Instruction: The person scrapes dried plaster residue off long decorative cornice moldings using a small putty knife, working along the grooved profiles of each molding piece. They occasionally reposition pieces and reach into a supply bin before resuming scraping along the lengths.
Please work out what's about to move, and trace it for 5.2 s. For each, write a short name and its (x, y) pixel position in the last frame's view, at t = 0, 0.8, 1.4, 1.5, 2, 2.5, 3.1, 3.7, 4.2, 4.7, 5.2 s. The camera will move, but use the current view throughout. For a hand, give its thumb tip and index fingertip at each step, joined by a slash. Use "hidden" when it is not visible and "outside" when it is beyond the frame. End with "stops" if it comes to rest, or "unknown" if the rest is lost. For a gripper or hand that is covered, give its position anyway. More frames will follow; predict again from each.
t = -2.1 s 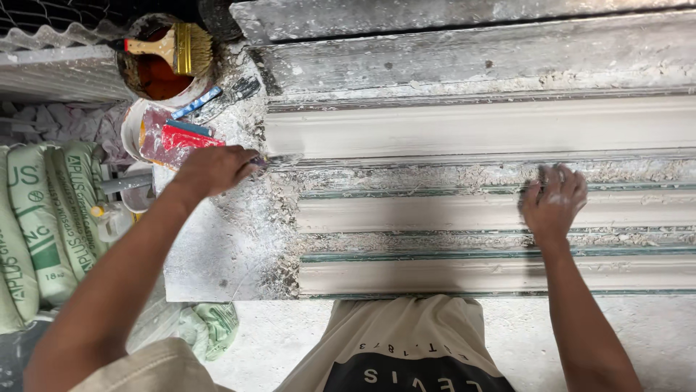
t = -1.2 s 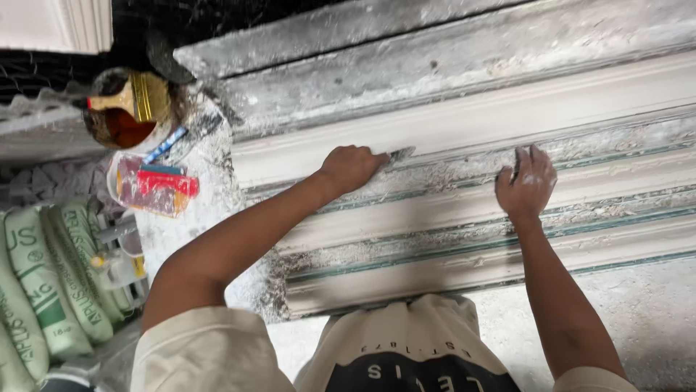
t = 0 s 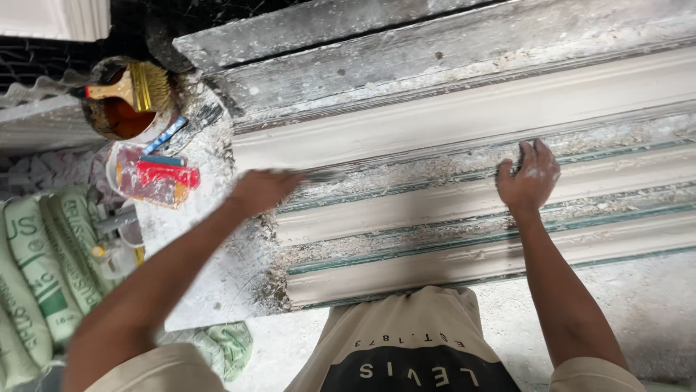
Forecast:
small putty knife: (306, 177) (440, 152) (408, 144) (419, 145) (479, 130) (310, 171) (358, 163) (396, 158) (431, 150) (455, 141) (524, 134)
left hand: (285, 188)/(304, 173) (420, 158)/(416, 159) (393, 155)/(401, 144) (409, 151)/(416, 142) (468, 135)/(472, 133) (284, 180)/(314, 161) (337, 166)/(363, 152) (375, 162)/(398, 147) (411, 155)/(431, 141) (425, 148)/(451, 132) (496, 139)/(511, 126)
right hand: (510, 159)/(525, 142) (501, 160)/(516, 139) (501, 164)/(511, 148) (501, 165)/(509, 148) (492, 164)/(515, 142) (468, 164)/(490, 142) (602, 133)/(627, 110) (599, 137)/(623, 117) (599, 139)/(619, 119) stops

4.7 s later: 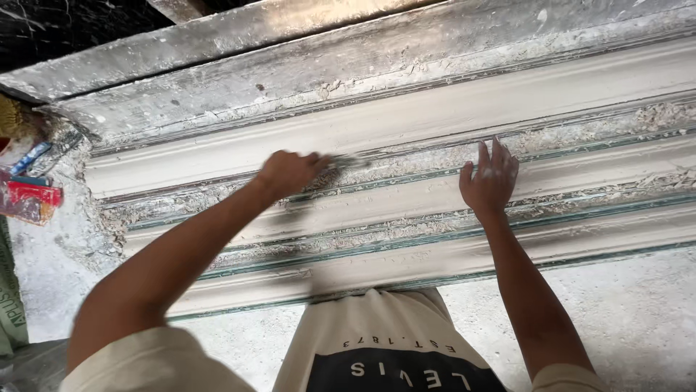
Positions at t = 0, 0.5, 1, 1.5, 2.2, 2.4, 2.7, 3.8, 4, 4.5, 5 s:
small putty knife: (331, 163) (396, 157) (372, 163) (289, 166) (306, 158) (365, 146) (425, 131) (383, 163) (507, 138) (382, 151) (513, 127)
left hand: (300, 170)/(326, 155) (370, 162)/(384, 149) (358, 172)/(357, 164) (272, 177)/(290, 157) (294, 167)/(307, 152) (359, 159)/(363, 145) (405, 133)/(420, 127) (348, 175)/(374, 161) (483, 149)/(493, 135) (350, 160)/(373, 143) (497, 135)/(497, 132)
right hand: (469, 165)/(483, 144) (471, 164)/(482, 143) (470, 163)/(484, 145) (471, 164)/(484, 147) (491, 164)/(498, 145) (487, 165)/(495, 145) (486, 164)/(494, 145) (483, 168)/(492, 150) (487, 165)/(497, 147) (483, 163)/(486, 149) (513, 174)/(516, 160)

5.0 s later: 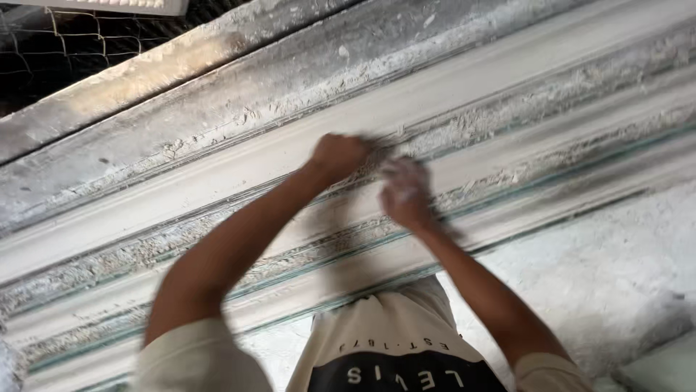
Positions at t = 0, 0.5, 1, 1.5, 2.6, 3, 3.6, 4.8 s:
small putty knife: (377, 145) (379, 130) (320, 156) (437, 112) (363, 146) (509, 84) (510, 88) (390, 147)
left hand: (364, 155)/(366, 151) (365, 141)/(364, 131) (311, 161)/(305, 153) (416, 123)/(421, 111) (360, 150)/(353, 139) (497, 94)/(488, 91) (492, 98)/(493, 88) (358, 158)/(383, 139)
right hand: (387, 188)/(385, 175) (468, 133)/(475, 112) (468, 131)/(477, 111) (467, 130)/(475, 110) (572, 94)/(579, 76) (578, 94)/(582, 73) (582, 93)/(585, 72) (577, 98)/(578, 83)

